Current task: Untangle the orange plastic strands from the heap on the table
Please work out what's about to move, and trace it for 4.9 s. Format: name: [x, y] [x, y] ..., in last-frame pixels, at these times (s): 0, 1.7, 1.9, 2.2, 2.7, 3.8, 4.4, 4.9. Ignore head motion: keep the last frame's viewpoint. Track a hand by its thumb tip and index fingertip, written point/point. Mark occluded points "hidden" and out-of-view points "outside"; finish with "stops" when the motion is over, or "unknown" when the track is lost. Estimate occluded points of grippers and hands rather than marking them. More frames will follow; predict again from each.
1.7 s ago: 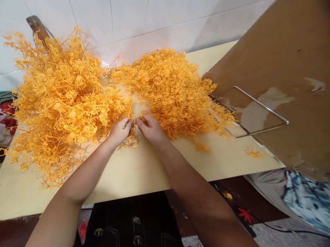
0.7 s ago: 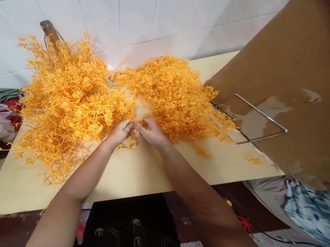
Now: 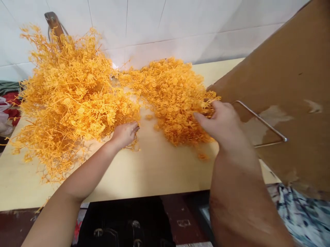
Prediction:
orange plastic sprig: hidden hidden hidden hidden hidden [141, 126] [143, 119] hidden
left hand: [137, 129]/[135, 132] [132, 135]/[136, 137] [133, 135]/[137, 137] [134, 134]/[135, 136] [131, 136]/[136, 138] [133, 136]/[135, 138] [135, 134]/[135, 136] [136, 135]/[136, 139]
right hand: [190, 114]/[196, 111] [231, 74]/[223, 70] [182, 98]/[183, 94] [150, 114]/[149, 117] unknown

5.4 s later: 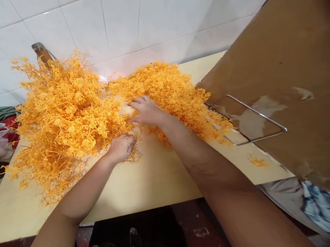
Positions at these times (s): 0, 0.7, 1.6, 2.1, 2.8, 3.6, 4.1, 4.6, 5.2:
tangled orange plastic strand: [134, 154] [124, 144] [131, 145] [131, 145] [130, 148] [120, 146] [121, 149] [118, 148] [122, 150]
small bunch of orange plastic bits: hidden [136, 117] [145, 112] [142, 114] [127, 124] [139, 125] [129, 127] [135, 126] [132, 130]
left hand: [133, 143]/[131, 147] [124, 134]/[123, 138] [99, 126]/[105, 118] [139, 112]/[140, 110] [126, 113]/[132, 122] [125, 118]/[127, 120] [126, 121]/[127, 122] [127, 121]/[128, 123] [130, 122]/[131, 123]
right hand: [131, 119]/[130, 106] [137, 116]/[138, 121] [141, 111]/[141, 112] [141, 114]/[138, 118] [130, 124]/[126, 125] [139, 117]/[137, 120] [125, 129]/[130, 137] [132, 124]/[134, 130] [127, 131]/[129, 132]

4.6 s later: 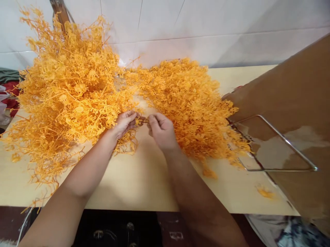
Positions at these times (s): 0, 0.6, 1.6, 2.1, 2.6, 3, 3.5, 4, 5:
tangled orange plastic strand: [126, 142] [130, 144] [138, 146] [138, 148] [135, 149] [136, 153] stops
small bunch of orange plastic bits: [146, 121] [141, 125] [189, 114] [152, 121] [239, 124] hidden hidden hidden hidden
orange plastic sprig: hidden hidden hidden hidden [144, 121] [149, 123] [149, 123] [156, 118] hidden
left hand: [138, 114]/[138, 116] [140, 115]/[141, 117] [146, 123]/[139, 128] [147, 125]/[140, 129] [146, 124]/[145, 129] [147, 127]/[150, 131] [147, 129]/[148, 133] unknown
right hand: [144, 118]/[144, 125] [135, 125]/[137, 126] [178, 108]/[175, 112] [149, 118]/[149, 122] [215, 105]/[202, 116] [217, 103]/[215, 104] [146, 125]/[154, 128] [155, 127]/[158, 134] [136, 105]/[143, 110]

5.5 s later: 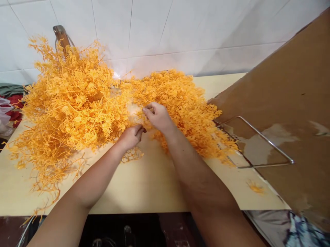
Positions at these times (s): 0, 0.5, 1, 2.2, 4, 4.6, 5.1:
tangled orange plastic strand: [133, 154] [133, 154] [133, 154] [133, 154] [132, 147] [131, 149] [131, 151]
orange plastic sprig: hidden [138, 123] [141, 121] [144, 128] hidden hidden hidden
left hand: [144, 129]/[146, 133] [138, 120]/[138, 127] [139, 122]/[137, 128] [141, 122]/[139, 129] [138, 119]/[148, 122] [137, 120]/[148, 122] [134, 119]/[148, 119]
right hand: [143, 110]/[145, 112] [137, 129]/[137, 128] [144, 120]/[144, 119] [144, 131]/[143, 134] unknown

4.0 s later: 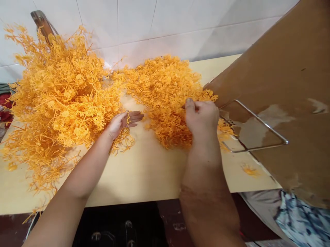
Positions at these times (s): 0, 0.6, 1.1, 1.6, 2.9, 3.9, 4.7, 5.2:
tangled orange plastic strand: [123, 140] [123, 142] [124, 144] [123, 146] [122, 149] [122, 149] [124, 143] [125, 143]
left hand: [129, 111]/[141, 114] [129, 112]/[140, 114] [127, 111]/[141, 111] [124, 111]/[140, 111] [129, 113]/[132, 118] [137, 121]/[142, 130] [127, 109]/[136, 111] [126, 106]/[128, 118]

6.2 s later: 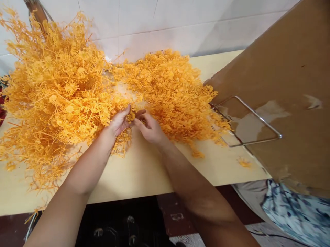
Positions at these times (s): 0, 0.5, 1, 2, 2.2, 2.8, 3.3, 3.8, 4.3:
tangled orange plastic strand: [122, 143] [123, 142] [128, 147] [126, 143] [129, 143] [126, 144] stops
orange plastic flower sprig: [131, 115] [134, 116] [135, 120] [135, 113] [134, 115] [133, 111] [134, 113] [136, 115] [139, 114]
left hand: [131, 105]/[141, 108] [137, 109]/[140, 112] [137, 112]/[137, 113] [133, 107]/[142, 110] [133, 109]/[138, 110] [128, 105]/[142, 106] [132, 109]/[141, 109] [132, 108]/[142, 109] [135, 110]/[142, 108]
right hand: [136, 119]/[137, 121] [133, 121]/[139, 127] [136, 131]/[146, 136] [132, 120]/[138, 128] [132, 125]/[139, 133] [134, 121]/[135, 124] [131, 122]/[137, 128] [132, 127]/[135, 131] unknown

